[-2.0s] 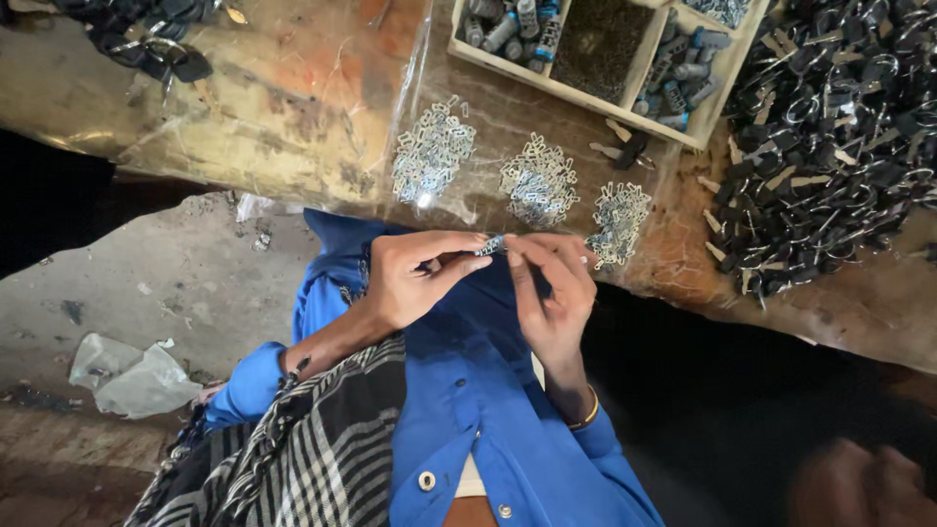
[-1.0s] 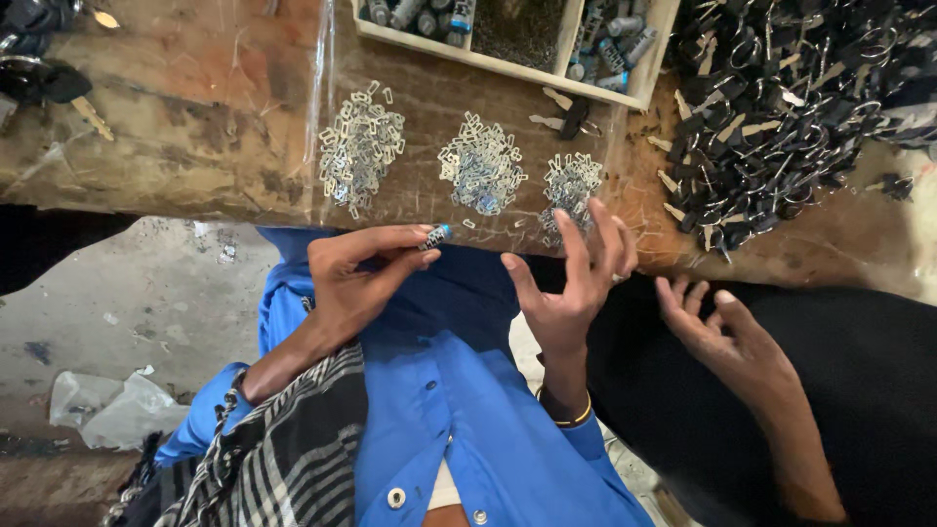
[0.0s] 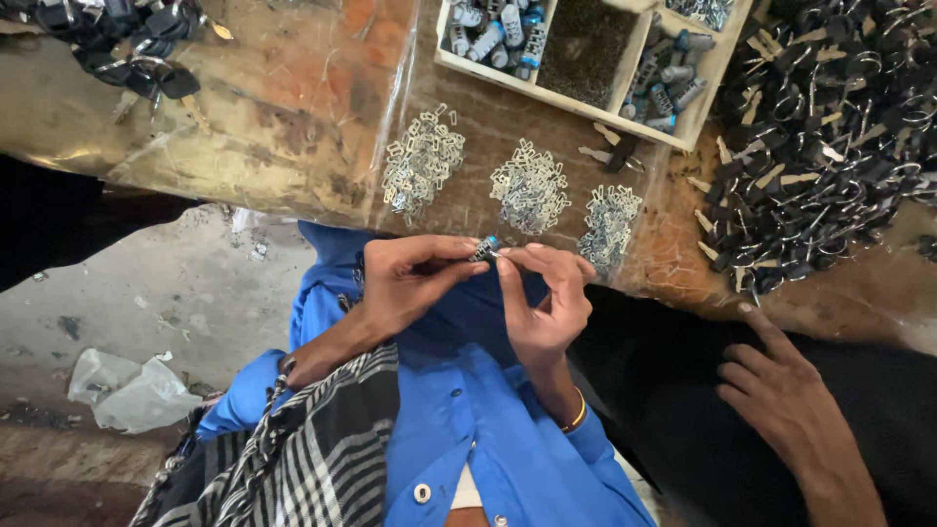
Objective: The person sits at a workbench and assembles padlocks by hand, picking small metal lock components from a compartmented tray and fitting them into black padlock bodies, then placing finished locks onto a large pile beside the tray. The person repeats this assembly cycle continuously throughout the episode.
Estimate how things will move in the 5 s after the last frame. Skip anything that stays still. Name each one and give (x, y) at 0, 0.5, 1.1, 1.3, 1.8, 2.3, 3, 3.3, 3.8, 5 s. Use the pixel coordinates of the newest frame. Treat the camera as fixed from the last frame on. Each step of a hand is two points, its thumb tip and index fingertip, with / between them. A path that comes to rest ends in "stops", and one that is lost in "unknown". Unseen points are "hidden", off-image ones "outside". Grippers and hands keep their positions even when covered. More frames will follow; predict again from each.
silver lock cylinder with blue end: (485, 249) (513, 272) (477, 253) (475, 254) (478, 251) (481, 250) (470, 261) (467, 250) (471, 248) (455, 228)
left hand: (477, 264)/(471, 244) (496, 292)/(500, 280) (465, 272)/(460, 253) (464, 271)/(460, 251) (468, 268)/(464, 245) (462, 268)/(463, 252) (450, 272)/(453, 258) (458, 265)/(453, 246) (458, 265)/(458, 251) (446, 245)/(442, 221)
right hand: (502, 259)/(522, 252) (518, 283)/(530, 286) (539, 282)/(579, 256) (539, 281)/(560, 264) (505, 278)/(512, 278) (483, 268)/(504, 261) (501, 279)/(508, 259) (501, 281)/(509, 274) (475, 269)/(491, 263) (465, 245)/(484, 231)

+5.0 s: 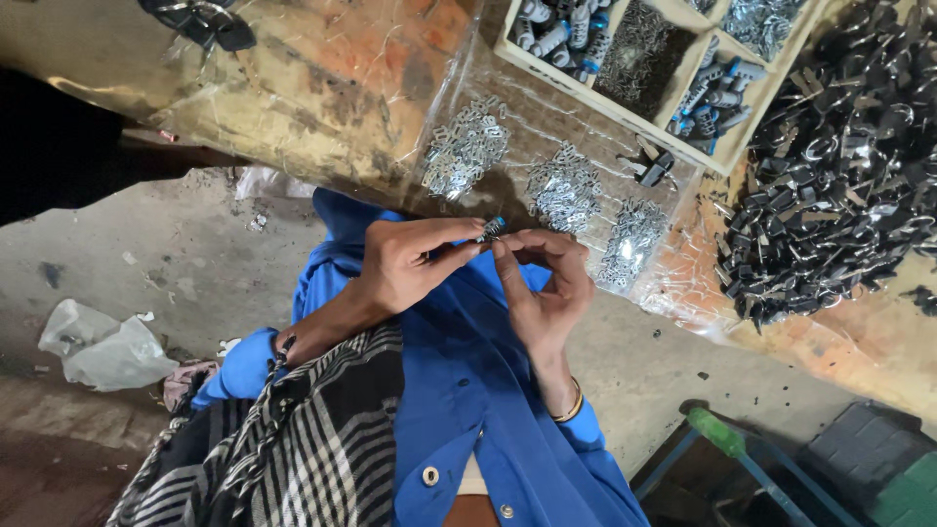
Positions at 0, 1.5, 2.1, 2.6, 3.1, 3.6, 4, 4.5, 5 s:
silver lock cylinder with blue end: (492, 228) (460, 219) (492, 223) (522, 227) (527, 232) hidden hidden hidden hidden
pair of black-headed keys: (653, 167) (653, 167) (653, 167) (660, 278) hidden hidden hidden hidden hidden
pair of black-headed keys: hidden hidden hidden hidden hidden hidden hidden (806, 268) (778, 228)
left hand: (480, 244)/(481, 220) (447, 239)/(443, 216) (500, 268)/(514, 252) (517, 228)/(533, 209) (519, 243)/(526, 221) (509, 301)/(519, 266) (569, 228)/(586, 195) (709, 98)/(699, 73) (734, 106)/(725, 80)
right hand: (498, 246)/(520, 235) (469, 235)/(475, 212) (513, 270)/(526, 257) (686, 246)/(696, 231) (529, 249)/(546, 227) (834, 170)/(899, 137) (771, 234)/(800, 221) (810, 239)/(823, 229) (778, 226)/(801, 212)

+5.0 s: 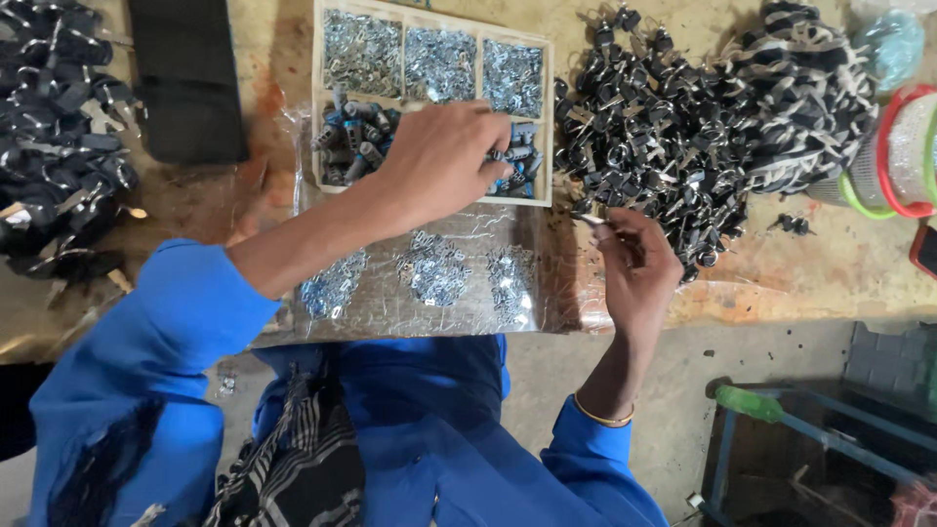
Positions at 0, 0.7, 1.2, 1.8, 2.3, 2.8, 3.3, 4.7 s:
silver lock cylinder with blue end: hidden (425, 157) (413, 133) (417, 122) (413, 130) (413, 135) (412, 135) (419, 128)
pair of black-headed keys: (611, 228) (482, 216) (475, 209) stops
left hand: (508, 166)/(490, 152) (428, 169)/(427, 144) (409, 145)/(411, 118) (411, 138)/(408, 109) (415, 145)/(409, 118) (418, 148)/(410, 122) (416, 148)/(411, 124) (410, 145)/(408, 123)
right hand: (600, 231)/(610, 213) (487, 225)/(485, 213) (443, 164)/(450, 153) (439, 120)/(440, 107) (430, 125)/(426, 113) (436, 130)/(426, 116) (434, 137)/(424, 120) (444, 123)/(445, 105)

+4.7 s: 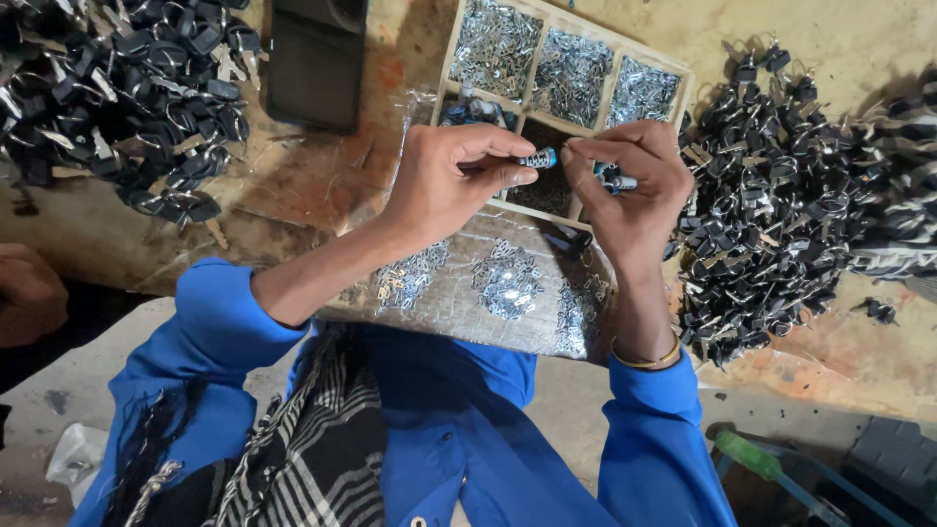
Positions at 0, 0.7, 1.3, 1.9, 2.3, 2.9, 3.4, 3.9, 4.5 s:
right hand: (566, 157)/(575, 140) (546, 170)/(541, 156) (544, 172)/(557, 160) (541, 165)/(543, 155) (549, 167)/(550, 149) (556, 155)/(568, 153) (542, 166)/(541, 153) (547, 173)/(548, 156) (555, 157)/(559, 149)

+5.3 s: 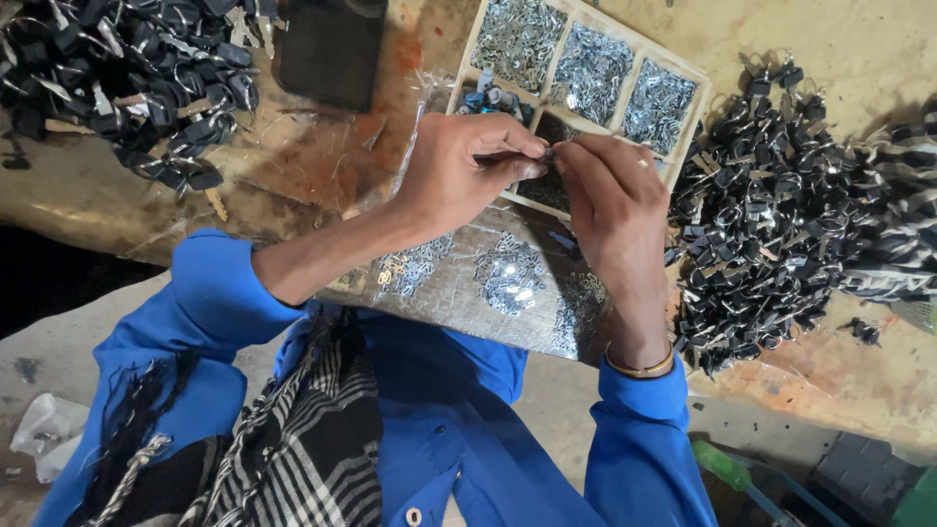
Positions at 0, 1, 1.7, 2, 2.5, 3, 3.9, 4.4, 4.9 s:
silver lock cylinder with blue end: (548, 154) (550, 157) (549, 157) (554, 159) (549, 162) (554, 159) (377, 297) (415, 320) (427, 319)
left hand: (535, 166)/(538, 148) (538, 165)/(538, 151) (537, 166)/(538, 154) (536, 167)/(535, 153) (534, 168)/(537, 154) (537, 167)/(531, 154) (367, 314)/(363, 288) (409, 335)/(403, 317) (420, 335)/(414, 318)
right hand: (564, 161)/(566, 147) (564, 166)/(564, 142) (575, 158)/(581, 148) (584, 153)/(585, 148) (583, 179)/(562, 143) (587, 262)/(596, 248) (430, 333)/(454, 292) (446, 352)/(448, 345) (440, 329)/(450, 324)

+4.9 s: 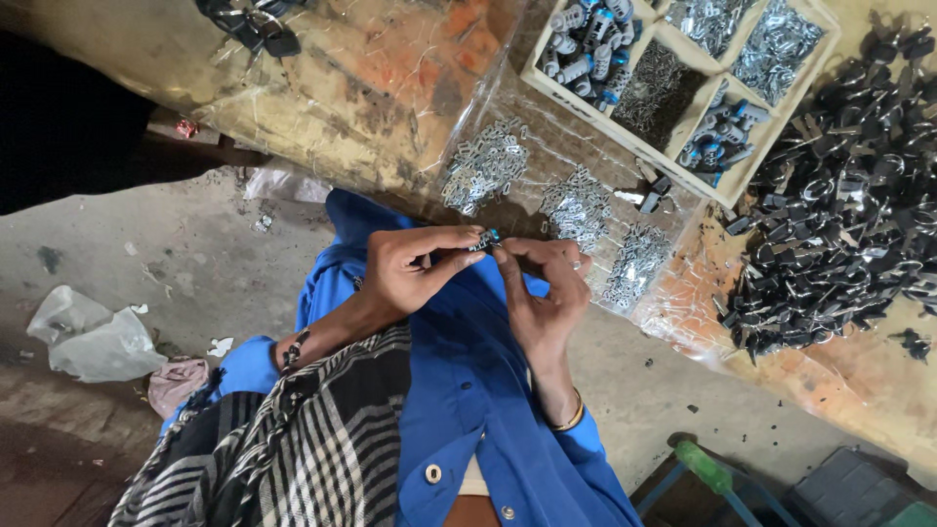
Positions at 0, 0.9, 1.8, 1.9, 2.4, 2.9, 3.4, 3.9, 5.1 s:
silver lock cylinder with blue end: (486, 239) (465, 228) (480, 237) (482, 239) (464, 226) (491, 243) (489, 242) (467, 226) (507, 256)
left hand: (475, 255)/(474, 234) (450, 244)/(452, 228) (467, 253)/(469, 235) (468, 253)/(470, 234) (449, 242)/(449, 224) (475, 259)/(480, 241) (471, 257)/(474, 240) (456, 238)/(459, 218) (489, 272)/(493, 250)
right hand: (499, 250)/(512, 246) (488, 258)/(502, 243) (501, 249)/(506, 235) (497, 250)/(513, 233) (487, 242)/(509, 209) (516, 260)/(525, 253) (493, 260)/(505, 249) (491, 262)/(492, 251) (551, 296)/(596, 272)

